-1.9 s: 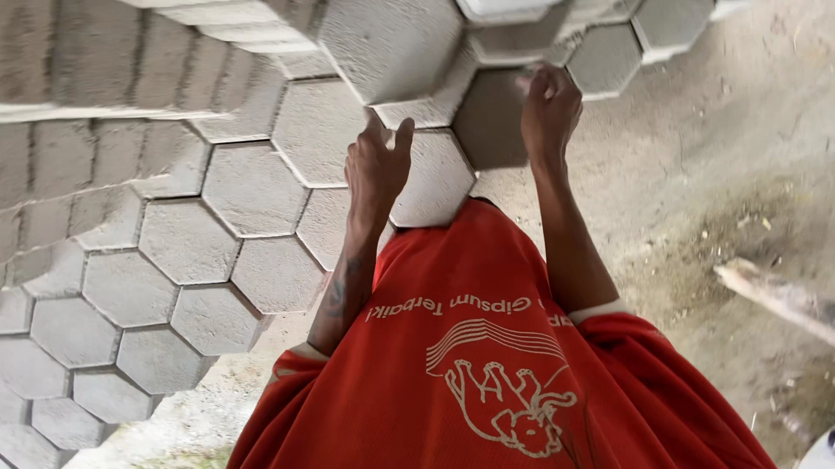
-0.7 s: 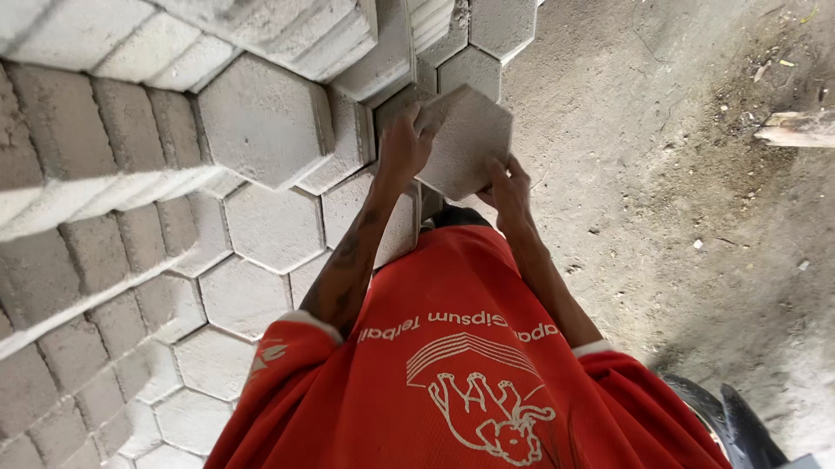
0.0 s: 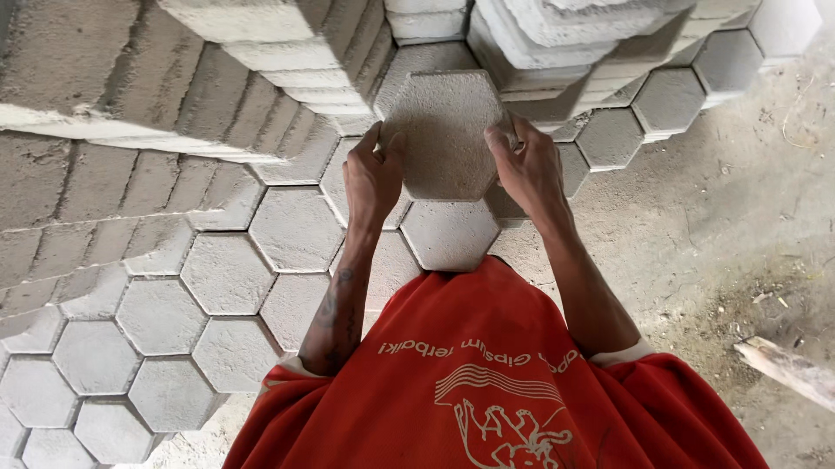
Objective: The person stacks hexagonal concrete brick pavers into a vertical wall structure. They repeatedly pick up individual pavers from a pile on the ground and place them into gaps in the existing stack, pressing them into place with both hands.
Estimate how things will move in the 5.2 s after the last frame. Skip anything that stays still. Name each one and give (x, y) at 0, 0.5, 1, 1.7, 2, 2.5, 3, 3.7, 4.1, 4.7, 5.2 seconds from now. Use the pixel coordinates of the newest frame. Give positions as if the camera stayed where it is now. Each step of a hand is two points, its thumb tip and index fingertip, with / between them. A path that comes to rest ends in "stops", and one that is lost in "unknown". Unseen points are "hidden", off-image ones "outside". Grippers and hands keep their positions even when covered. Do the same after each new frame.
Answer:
gray hexagonal concrete paver: (444, 135) (437, 103) (428, 69) hidden hidden hidden hidden (423, 65) (423, 65) (423, 65) hidden
gray hexagonal concrete paver: (506, 202) (506, 202) (506, 202) (506, 202) (506, 202) (547, 199) (550, 202) (623, 239) (549, 190) (500, 157) (472, 113)
left hand: (404, 137)/(386, 126) (394, 138)/(402, 151) (380, 100)/(389, 117) (467, 259)/(467, 242) (507, 284)/(504, 284) (529, 234)/(505, 232) (523, 233)/(507, 237) (572, 252)/(535, 252) (486, 184)/(440, 184) (454, 179)/(396, 159) (474, 184)/(402, 152)
right hand: (492, 130)/(505, 117) (489, 132)/(488, 147) (479, 94)/(474, 118) (550, 222)/(561, 212) (551, 182)/(571, 170) (561, 206)/(572, 205) (553, 179)/(547, 161) (630, 208)/(625, 185) (578, 163)/(581, 118) (540, 143)/(573, 87) (493, 180)/(529, 120)

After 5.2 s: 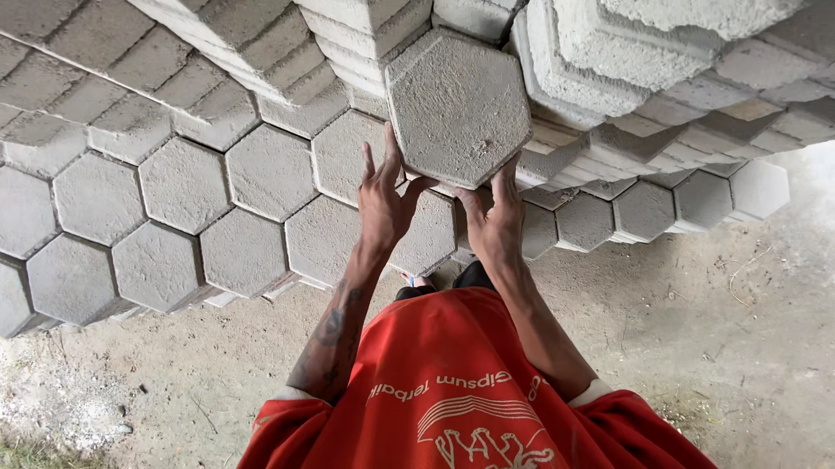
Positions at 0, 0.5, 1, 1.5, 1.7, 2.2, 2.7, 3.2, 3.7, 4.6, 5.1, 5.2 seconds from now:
gray hexagonal concrete paver: (459, 108) (449, 65) hidden hidden hidden hidden hidden (463, 94) (463, 94) hidden hidden hidden
gray hexagonal concrete paver: (487, 219) (487, 219) (487, 219) (487, 219) (484, 218) (488, 234) (496, 259) (533, 292) (500, 173) (459, 4) (467, 45) (479, 65)
left hand: (442, 182)/(390, 125) (431, 139)/(378, 82) (456, 233)/(441, 210) (495, 285)/(490, 277) (489, 267)/(474, 262) (477, 265)/(461, 263) (481, 287)/(467, 278) (483, 303)/(460, 283) (421, 124)/(394, 108) (444, 125)/(380, 46) (438, 126)/(380, 74) (438, 144)/(388, 104)
right hand: (460, 185)/(510, 148) (451, 150)/(486, 119) (516, 219)/(518, 197) (507, 221)/(511, 224) (505, 228)/(512, 223) (500, 228)/(508, 206) (522, 245)/(526, 242) (573, 282)/(572, 261) (551, 165)/(571, 131) (461, 136)/(524, 96) (460, 139)/(522, 96) (478, 153)/(533, 108)

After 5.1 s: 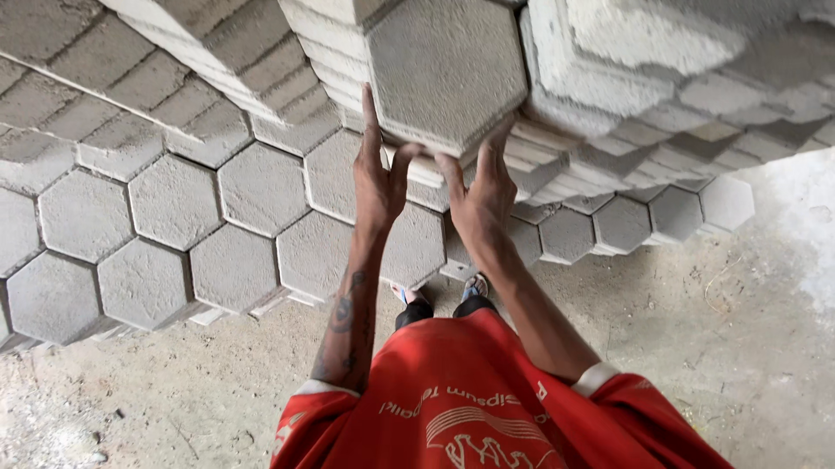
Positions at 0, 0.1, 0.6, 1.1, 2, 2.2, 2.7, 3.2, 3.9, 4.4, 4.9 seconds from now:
gray hexagonal concrete paver: (446, 70) (453, 81) hidden hidden hidden hidden (490, 112) hidden hidden hidden hidden
gray hexagonal concrete paver: (465, 235) (465, 235) (465, 235) (468, 237) (470, 266) (489, 303) (534, 318) (511, 167) (478, 74) (467, 49) hidden
left hand: (421, 144)/(365, 95) (421, 160)/(373, 122) (493, 289)/(491, 278) (482, 275)/(462, 280) (461, 287)/(444, 277) (479, 322)/(456, 310) (493, 324)/(452, 299) (451, 150)/(415, 132) (428, 163)/(450, 125) (429, 133)/(440, 91) (497, 289)/(499, 266)
right hand: (442, 156)/(499, 117) (459, 169)/(510, 127) (510, 251)/(514, 244) (482, 234)/(486, 234) (485, 255)/(490, 244) (504, 290)/(513, 280) (583, 326)/(591, 280) (564, 209)/(608, 131) (524, 133)/(509, 110) (504, 119)/(500, 76) (532, 270)/(525, 246)

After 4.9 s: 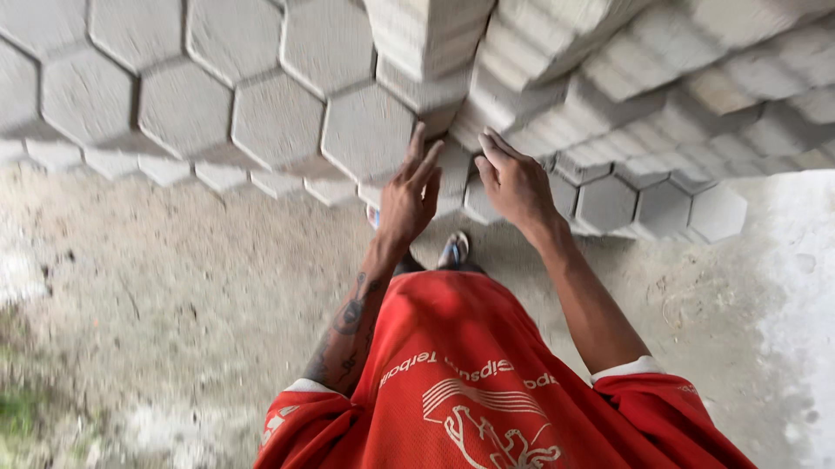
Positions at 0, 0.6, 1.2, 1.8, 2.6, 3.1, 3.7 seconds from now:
gray hexagonal concrete paver: (443, 162) (443, 162) (435, 180) (434, 187) (458, 196) outside outside
left hand: (435, 172)/(442, 144) (431, 234)/(429, 226) (423, 203)/(420, 215) (415, 201)/(415, 208) (416, 214)/(386, 194) outside outside
right hand: (478, 161)/(480, 135) (467, 187)/(476, 185) (432, 204)/(433, 210) (450, 180)/(461, 176) (510, 219)/(531, 188) outside outside

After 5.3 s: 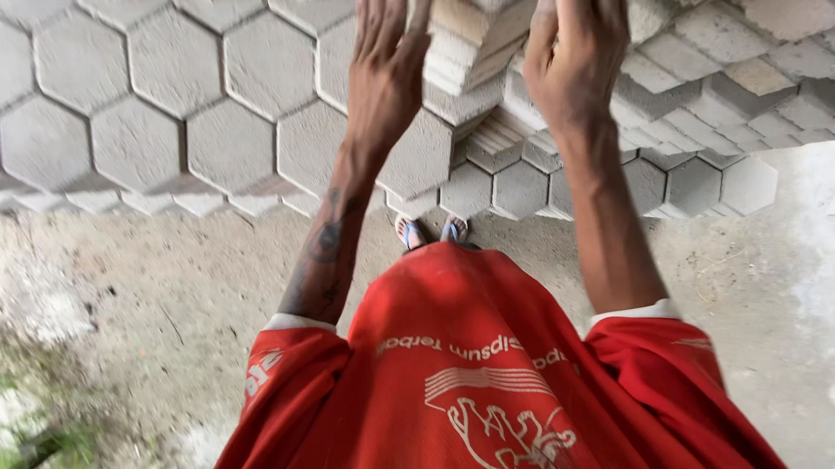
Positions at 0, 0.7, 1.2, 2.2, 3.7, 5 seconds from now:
gray hexagonal concrete paver: (415, 156) (415, 156) (419, 182) (397, 163) (341, 16) outside
left hand: (420, 41)/(429, 5) (359, 151)/(368, 137) (385, 150)/(399, 141) (357, 121)/(363, 96) (291, 19)/(292, 35) (308, 103)/(312, 89)

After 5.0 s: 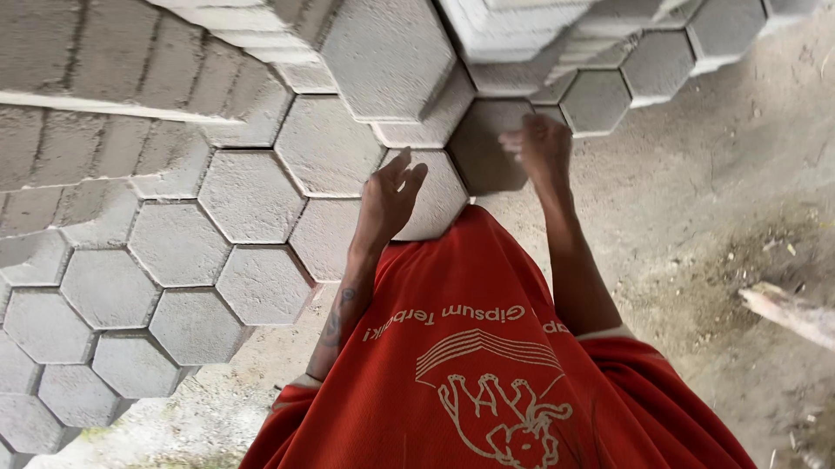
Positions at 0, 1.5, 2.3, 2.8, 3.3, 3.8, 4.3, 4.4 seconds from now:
gray hexagonal concrete paver: (492, 145) (542, 182) (390, 107) (366, 76) (372, 39) (381, 53) hidden hidden
left hand: (429, 170)/(412, 150) (550, 161)/(532, 133) (355, 101)/(320, 84) (361, 138)/(322, 71) (361, 121)/(358, 66) (371, 131)/(360, 78) (451, 251)/(447, 222) (473, 261)/(473, 238)
right hand: (523, 118)/(524, 118) (567, 204)/(568, 203) (434, 114)/(458, 84) (393, 130)/(415, 65) (398, 123)/(378, 66) (406, 131)/(393, 78) (514, 213)/(525, 190) (516, 201)/(530, 180)

